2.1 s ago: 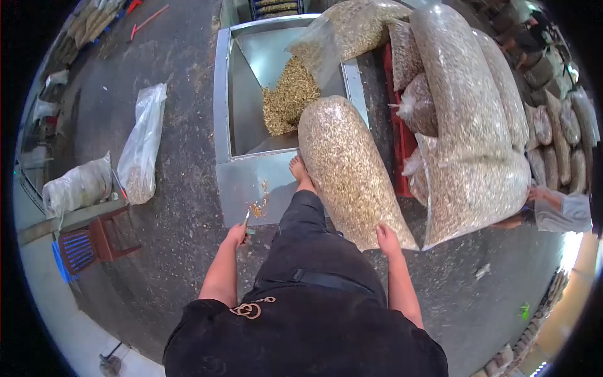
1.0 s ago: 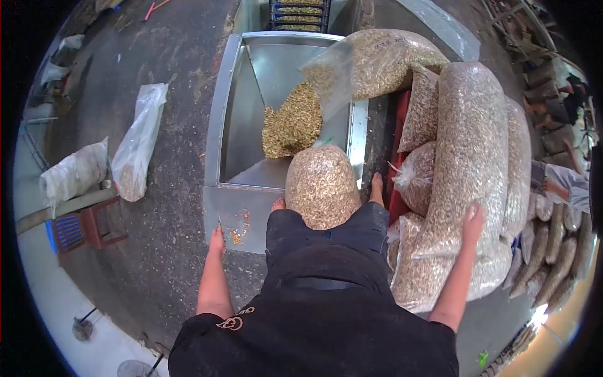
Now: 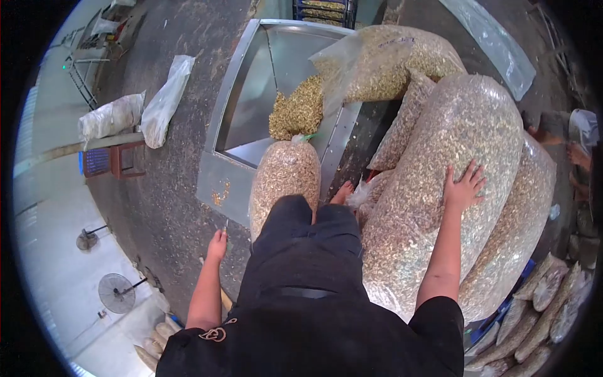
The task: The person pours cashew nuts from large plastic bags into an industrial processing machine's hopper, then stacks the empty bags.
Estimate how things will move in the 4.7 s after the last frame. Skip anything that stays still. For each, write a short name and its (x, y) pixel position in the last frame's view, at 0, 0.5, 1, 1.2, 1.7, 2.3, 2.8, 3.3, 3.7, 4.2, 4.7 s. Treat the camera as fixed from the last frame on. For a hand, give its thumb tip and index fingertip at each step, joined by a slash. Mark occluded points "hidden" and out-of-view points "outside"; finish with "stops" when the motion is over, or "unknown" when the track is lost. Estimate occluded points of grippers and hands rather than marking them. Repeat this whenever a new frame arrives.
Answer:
clear bag of cashews with green tie: (285, 181) (285, 181) (285, 181) (285, 181) (285, 181) (285, 181) (277, 191) (287, 180) (287, 176) stops
small green-handled knife: (225, 228) (249, 239) (271, 140) (284, 138) (303, 178) (215, 211) hidden hidden hidden hidden hidden
left hand: (223, 232)/(223, 234) (251, 242)/(246, 238) (270, 140)/(267, 143) (286, 140)/(283, 141) (302, 177)/(301, 183) (219, 208)/(216, 210) (263, 155)/(263, 154) (287, 139)/(287, 139) stops

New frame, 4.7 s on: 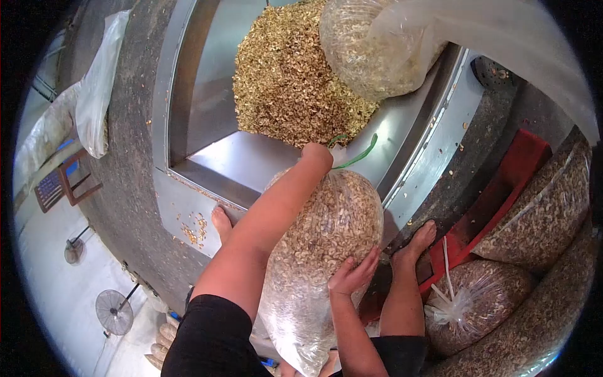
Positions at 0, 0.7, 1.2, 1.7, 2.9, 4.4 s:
left hand: (320, 166)/(319, 165) (322, 166)/(317, 160) (326, 165)/(320, 156) (313, 169)/(310, 166) (321, 171)/(314, 164) (311, 160)/(306, 161)

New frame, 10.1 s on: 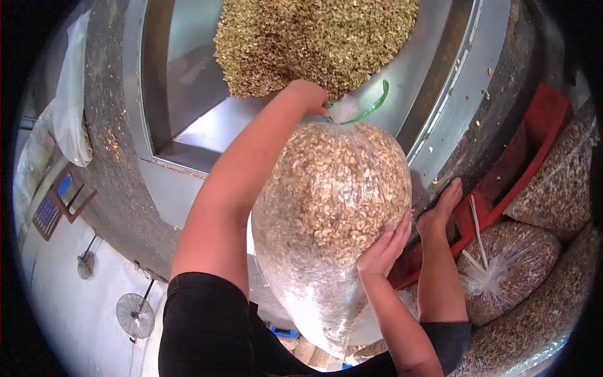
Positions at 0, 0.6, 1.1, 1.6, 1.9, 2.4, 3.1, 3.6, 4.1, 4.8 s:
small green-handled knife: (327, 116) hidden hidden hidden hidden hidden hidden hidden (355, 110) hidden
left hand: (326, 115)/(319, 108) (333, 123)/(326, 115) (331, 125)/(325, 117) (332, 120)/(325, 114) (332, 122)/(322, 116) (329, 123)/(329, 120) (332, 122)/(326, 114) (317, 109)/(309, 103) (350, 118)/(341, 111) (341, 103)/(330, 96)

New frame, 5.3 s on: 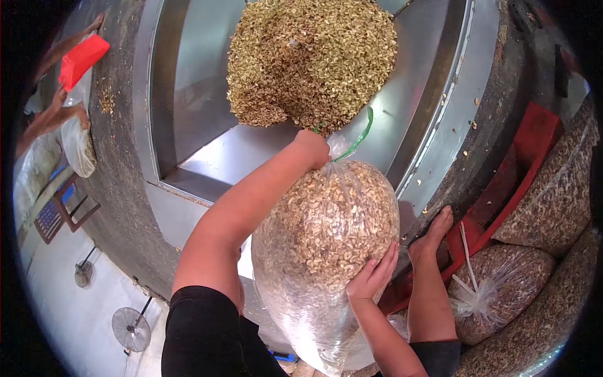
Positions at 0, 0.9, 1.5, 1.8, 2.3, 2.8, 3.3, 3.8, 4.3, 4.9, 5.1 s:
clear bag of cashews with green tie: (325, 253) (337, 255) (327, 254) (327, 259) (323, 260) (324, 256) (332, 257) (328, 256) (340, 255) (347, 262) (349, 258)

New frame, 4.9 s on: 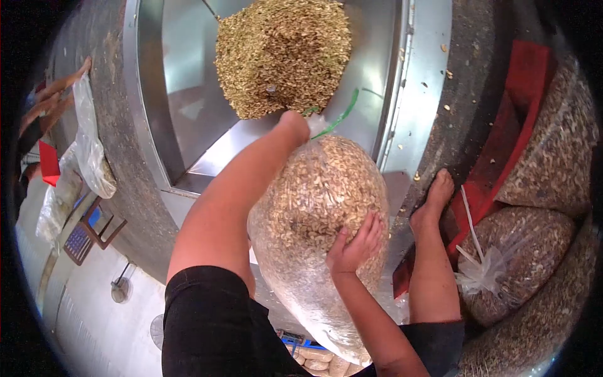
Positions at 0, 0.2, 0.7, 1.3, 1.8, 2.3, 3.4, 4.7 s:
clear bag of cashews with green tie: (318, 234) (319, 229) (311, 252) (281, 353) stops
small green-handled knife: hidden hidden hidden (162, 319) outside outside hidden hidden
left hand: (298, 137)/(296, 136) (293, 138)/(288, 137) (278, 182)/(265, 173) (156, 359)/(156, 351) outside unknown

